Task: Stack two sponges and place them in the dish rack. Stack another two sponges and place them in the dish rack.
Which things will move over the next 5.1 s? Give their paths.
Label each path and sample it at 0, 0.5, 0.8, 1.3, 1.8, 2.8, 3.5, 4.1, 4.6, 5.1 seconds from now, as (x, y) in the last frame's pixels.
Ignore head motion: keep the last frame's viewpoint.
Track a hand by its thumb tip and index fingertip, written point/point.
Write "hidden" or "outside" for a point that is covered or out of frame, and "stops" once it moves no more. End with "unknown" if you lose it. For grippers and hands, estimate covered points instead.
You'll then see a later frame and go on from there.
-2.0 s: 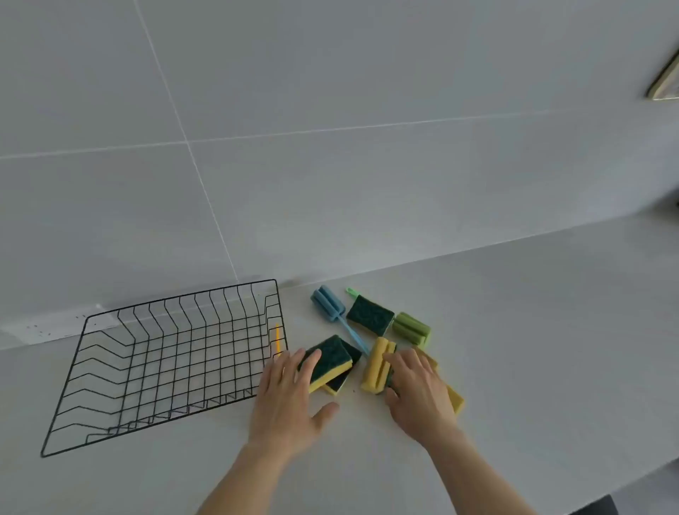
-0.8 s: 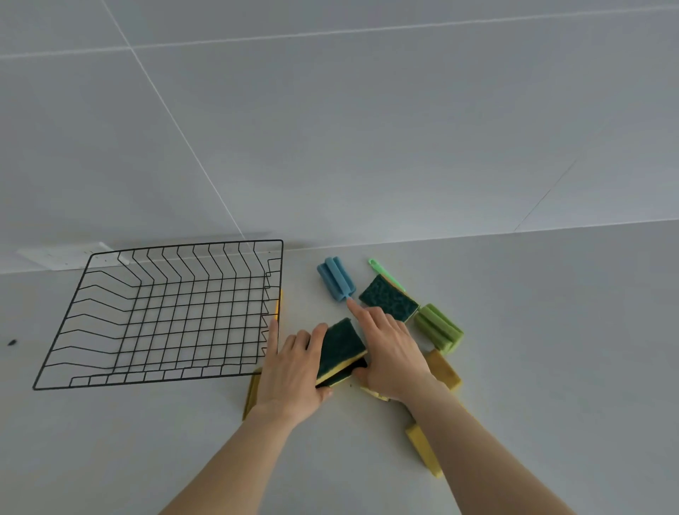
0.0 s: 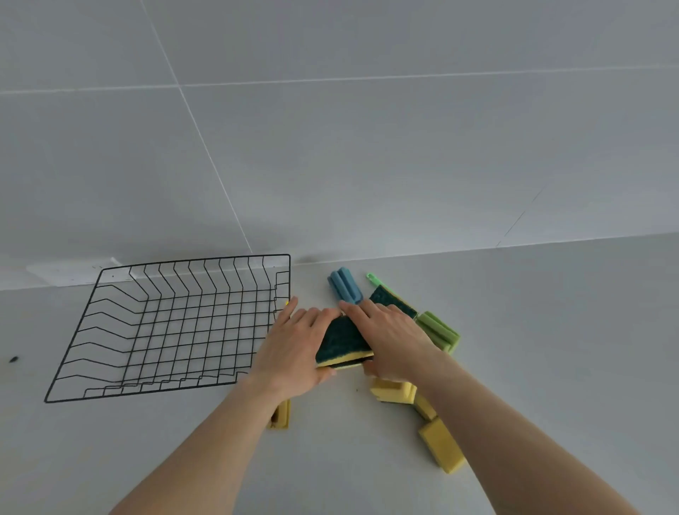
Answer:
yellow sponge with green scouring pad: (343, 340) (213, 312) (147, 308) (135, 299) (144, 295) (141, 289) stops
yellow sponge with green scouring pad: (346, 362) (219, 337) (152, 331) (137, 318) (146, 314) (141, 310) (150, 308) stops
yellow sponge with green scouring pad: (393, 390) (393, 390) (393, 390) (393, 390) (393, 390) (393, 390) (393, 390) (391, 376) (344, 376) (330, 381)
yellow sponge with green scouring pad: (425, 406) (425, 406) (425, 406) (425, 406) (425, 406) (425, 406) (425, 406) (426, 385) (390, 382) (366, 387)
left hand: (340, 372)/(339, 311) (210, 345)/(208, 282) (140, 338)/(141, 284) (125, 324)/(127, 278) (136, 316)/(134, 273) (125, 324)/(121, 266) (266, 343)/(265, 310) (415, 418)/(400, 366) (334, 382)/(336, 362) (340, 409)/(345, 345)
right hand: (361, 360)/(341, 300) (236, 333)/(210, 268) (169, 330)/(148, 271) (153, 317)/(140, 270) (162, 311)/(143, 268) (161, 313)/(150, 253) (305, 334)/(308, 314) (421, 409)/(421, 367) (397, 392)/(393, 364) (362, 350)/(370, 367)

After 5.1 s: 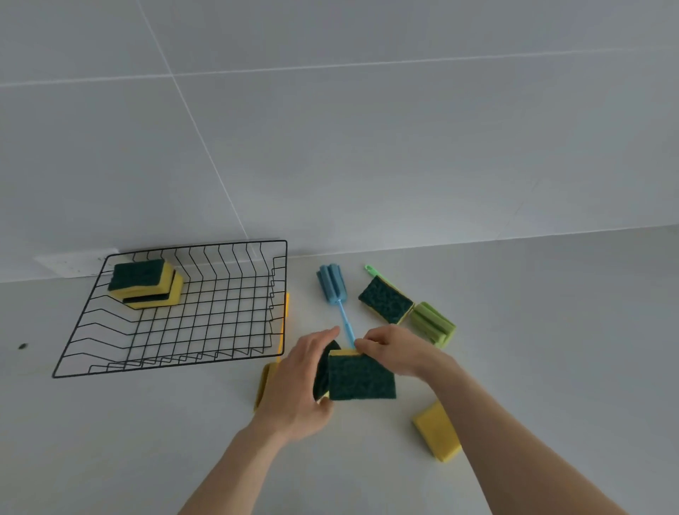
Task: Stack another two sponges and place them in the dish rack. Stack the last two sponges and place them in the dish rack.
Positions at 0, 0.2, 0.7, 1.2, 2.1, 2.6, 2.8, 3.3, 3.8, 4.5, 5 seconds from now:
yellow sponge with green scouring pad: (324, 368) (328, 355) (338, 378) (338, 391) (336, 374) (211, 320) (191, 310) (199, 300) (198, 297) stops
yellow sponge with green scouring pad: (361, 376) (353, 380) (319, 367) (325, 374) (331, 350) (203, 295) (183, 284) (196, 278) (193, 277) (188, 273) (188, 273)
left hand: (332, 395)/(337, 331) (344, 418)/(339, 353) (330, 391)/(296, 360) (327, 411)/(307, 362) (320, 380)/(313, 323) (191, 321)/(177, 259) (170, 309)/(150, 248) (171, 306)/(153, 255) (173, 297)/(158, 262) (168, 296)/(154, 257) (248, 315)/(243, 291)
right hand: (356, 338)/(363, 355) (342, 330)/(353, 342) (348, 344)/(333, 331) (349, 377)/(324, 341) (355, 364)/(333, 321) (222, 313)/(210, 271) (205, 307)/(198, 265) (209, 298)/(207, 262) (206, 294)/(202, 262) (215, 294)/(210, 249) (295, 313)/(300, 292)

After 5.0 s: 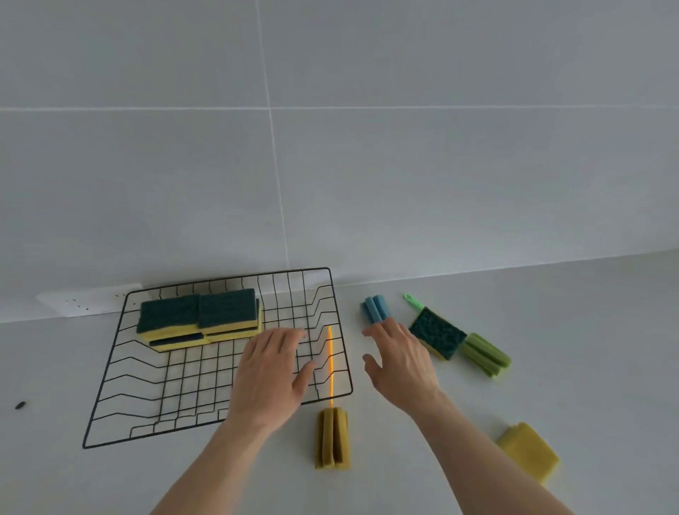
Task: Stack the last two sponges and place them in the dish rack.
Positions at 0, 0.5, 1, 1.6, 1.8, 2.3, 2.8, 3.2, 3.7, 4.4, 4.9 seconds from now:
yellow sponge with green scouring pad: (528, 452) (528, 452) (530, 459) (440, 442) (436, 440) (444, 494) (451, 507) (443, 511) outside (341, 365) (275, 324)
yellow sponge with green scouring pad: (437, 333) (437, 333) (437, 333) (430, 344) (436, 355) (442, 409) (439, 462) (428, 472) (433, 481) (337, 332) (281, 301)
left hand: (317, 360)/(306, 333) (504, 445)/(490, 410) (532, 485)/(519, 434) (445, 482)/(427, 429) (431, 472)/(433, 446) (448, 509)/(424, 442) (441, 493)/(419, 414) outside/(415, 439) outside/(418, 448) (329, 366)/(311, 292) (266, 333)/(247, 294)
right hand: (362, 355)/(364, 331) (507, 409)/(505, 388) (477, 355)/(479, 327) (446, 368)/(444, 330) (447, 382)/(443, 334) (457, 424)/(439, 381) (454, 486)/(430, 425) outside/(427, 426) (456, 505)/(433, 440) (356, 361)/(346, 304) (300, 322)/(290, 280)

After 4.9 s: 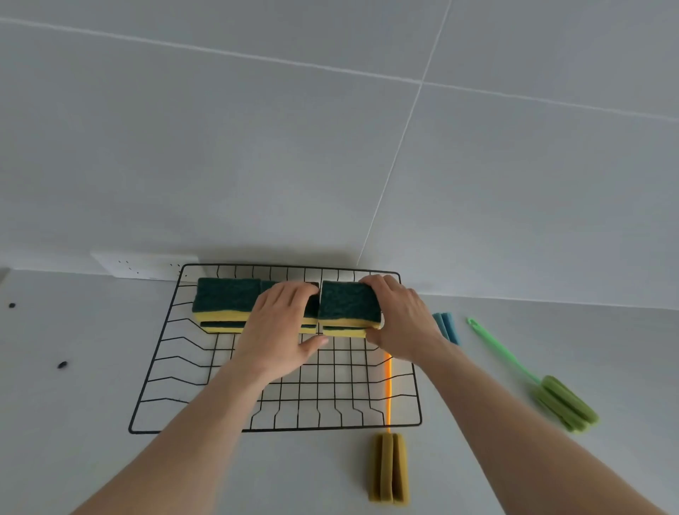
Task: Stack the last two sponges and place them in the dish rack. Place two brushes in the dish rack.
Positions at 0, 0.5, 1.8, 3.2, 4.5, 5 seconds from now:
yellow sponge brush with orange handle: (388, 444) (388, 444) (396, 447) (273, 387) (237, 392) (237, 392)
blue sponge brush: (446, 329) (446, 329) (453, 356) (359, 347) (253, 353) (256, 359)
left hand: (330, 338)/(315, 290) (327, 332)/(308, 299) (412, 449)/(398, 452) (245, 413)/(248, 396) (210, 368)/(216, 353) (229, 371)/(232, 354)
right hand: (365, 331)/(362, 282) (359, 328)/(356, 289) (463, 396)/(470, 372) (412, 380)/(401, 371) (301, 365)/(287, 351) (315, 363)/(311, 355)

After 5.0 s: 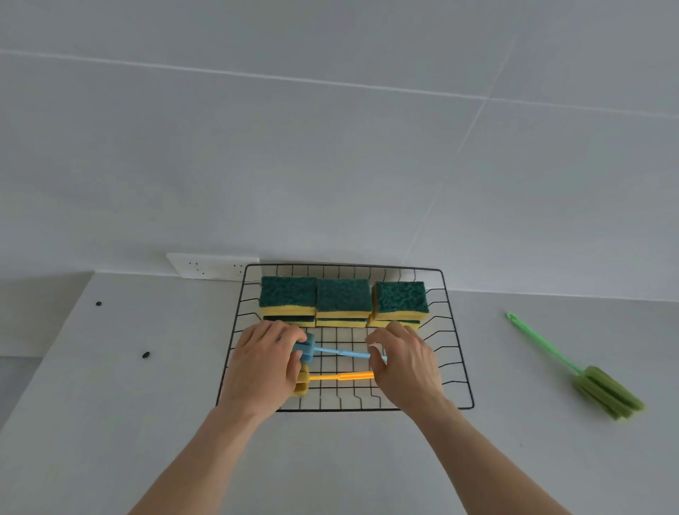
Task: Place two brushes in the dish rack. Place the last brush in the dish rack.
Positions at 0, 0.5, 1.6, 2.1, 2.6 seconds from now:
green sponge brush: (588, 377) (588, 377) (581, 375) (448, 345) (349, 356)
left hand: (299, 358)/(301, 343) (472, 356)/(478, 344) (538, 366)/(553, 354) (390, 357)/(396, 340) (285, 367)/(292, 357)
right hand: (373, 352)/(370, 345) (552, 377)/(550, 366) (622, 401)/(616, 370) (482, 366)/(477, 334) (365, 374)/(362, 347)

